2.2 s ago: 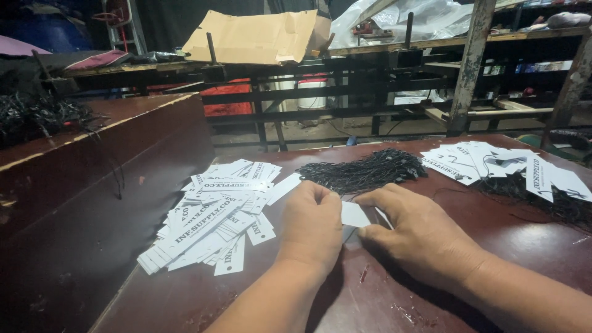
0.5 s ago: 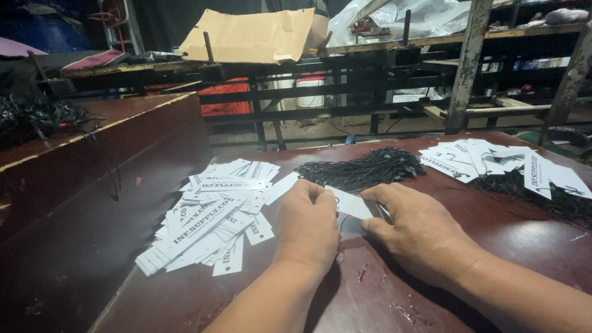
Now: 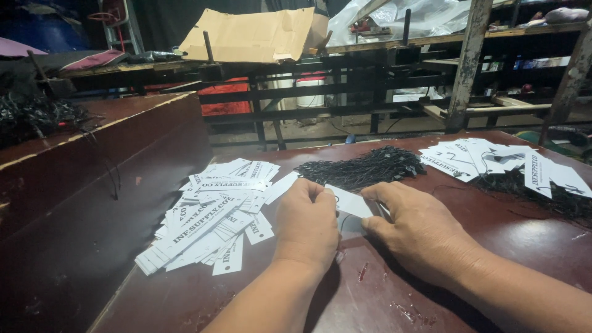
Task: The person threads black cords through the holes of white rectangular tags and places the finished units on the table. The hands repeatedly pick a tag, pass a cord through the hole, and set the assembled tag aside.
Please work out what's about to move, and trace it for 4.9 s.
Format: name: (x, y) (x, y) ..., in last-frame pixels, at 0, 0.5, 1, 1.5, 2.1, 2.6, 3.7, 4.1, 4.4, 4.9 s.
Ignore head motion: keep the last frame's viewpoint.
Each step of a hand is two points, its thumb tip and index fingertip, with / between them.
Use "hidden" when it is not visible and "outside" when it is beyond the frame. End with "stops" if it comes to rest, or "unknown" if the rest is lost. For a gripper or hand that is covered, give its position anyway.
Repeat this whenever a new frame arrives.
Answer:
white rectangular tag: (352, 203) (353, 203) (352, 203) (353, 203) (352, 202) (353, 203) (367, 192) (401, 187) (422, 182) (452, 168)
thin black cord: (342, 218) (341, 218) (337, 214) (335, 212) (323, 202) (325, 201) (339, 197) (352, 199) (362, 198) (388, 203)
left hand: (324, 196)/(329, 204) (321, 196)/(328, 205) (315, 197)/(322, 202) (314, 194)/(320, 203) (295, 190)/(301, 192) (295, 186)/(305, 191) (323, 192)/(325, 203) (319, 226)/(331, 230) (318, 219)/(329, 227) (321, 212)/(327, 221)
right hand: (369, 220)/(362, 199) (367, 220)/(362, 197) (367, 221)/(362, 199) (369, 221)/(363, 198) (370, 218)/(367, 196) (372, 219)/(365, 199) (385, 207)/(383, 189) (418, 201)/(417, 180) (437, 195)/(440, 181) (461, 182)/(473, 170)

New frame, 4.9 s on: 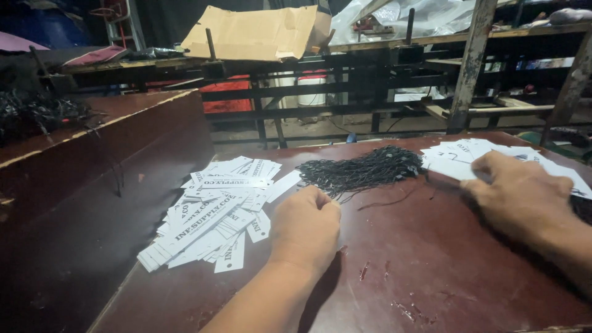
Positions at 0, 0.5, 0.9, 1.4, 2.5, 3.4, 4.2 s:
white rectangular tag: (455, 168) (491, 172) (491, 172) (507, 176) stops
thin black cord: (390, 203) (413, 188) (413, 188) (405, 191) (425, 190) hidden hidden
left hand: (324, 211)/(330, 220) (327, 210)/(332, 219) (327, 211)/(333, 222) (330, 211)/(333, 221) (344, 200)/(333, 191) (342, 205)/(334, 200) (342, 204)/(335, 202)
right hand: (464, 182)/(476, 170) (479, 183)/(480, 172) (477, 185)/(478, 180) (416, 210)/(416, 207) (434, 190)/(456, 201) (417, 213)/(415, 196) (408, 215)/(403, 209)

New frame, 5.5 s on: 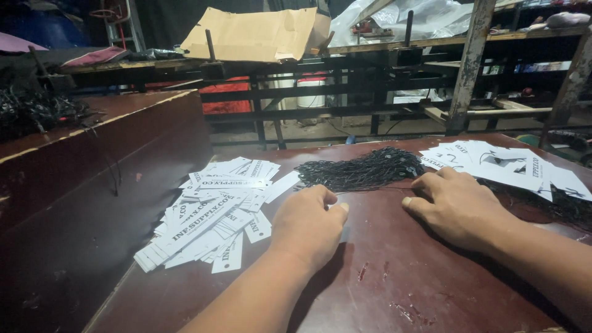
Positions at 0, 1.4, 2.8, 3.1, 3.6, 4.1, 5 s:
left hand: (341, 204)/(335, 203) (368, 213)/(338, 205) stops
right hand: (404, 198)/(414, 191) (416, 201)/(422, 194) (425, 196)/(438, 203) (404, 205)/(403, 189) (407, 204)/(415, 207) (411, 197)/(433, 207) (402, 209)/(403, 198)

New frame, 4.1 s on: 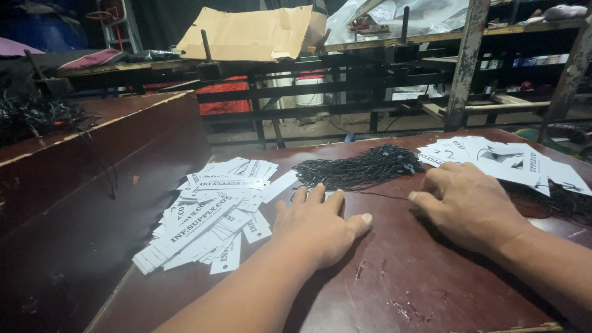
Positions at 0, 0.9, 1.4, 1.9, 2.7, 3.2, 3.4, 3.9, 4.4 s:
thin black cord: (390, 196) (388, 196) (390, 197) (386, 196) (388, 197) (388, 198) (388, 198) (386, 197) (377, 218)
left hand: (368, 212)/(340, 200) (368, 213)/(341, 200) (368, 214)/(340, 199) (368, 209)/(340, 184) (369, 211)/(337, 195) (369, 211)/(338, 196) (368, 212)/(338, 195) (367, 212)/(337, 193) (367, 217)/(359, 196)
right hand: (408, 195)/(430, 204) (400, 206)/(401, 196) (398, 209)/(401, 208) (395, 213)/(396, 200) (400, 206)/(400, 206) (397, 208)/(397, 201) (402, 206)/(402, 208) (394, 216)/(392, 199) (394, 233)/(379, 220)

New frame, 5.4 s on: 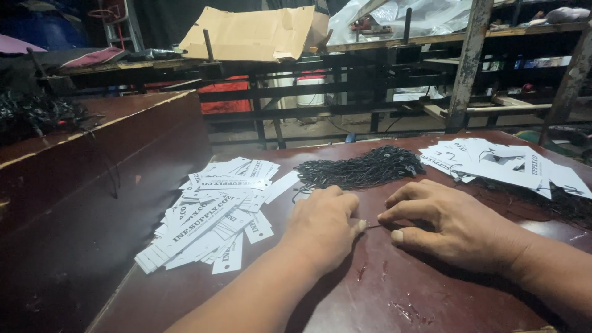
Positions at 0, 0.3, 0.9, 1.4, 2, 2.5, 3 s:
thin black cord: (373, 227) (375, 227) (383, 225) (386, 224) (393, 217) (386, 221) (406, 217)
left hand: (364, 224)/(349, 223) (363, 221)/(354, 222) (361, 220)/(345, 222) (388, 236)/(366, 222) (383, 229)/(356, 233) (396, 238)/(362, 202) (382, 230)/(354, 220)
right hand: (394, 238)/(377, 226) (393, 236)/(378, 225) (400, 215)/(393, 209) (401, 216)/(395, 216) (405, 208)/(411, 211) (400, 217)/(403, 217) (446, 176)/(434, 171)

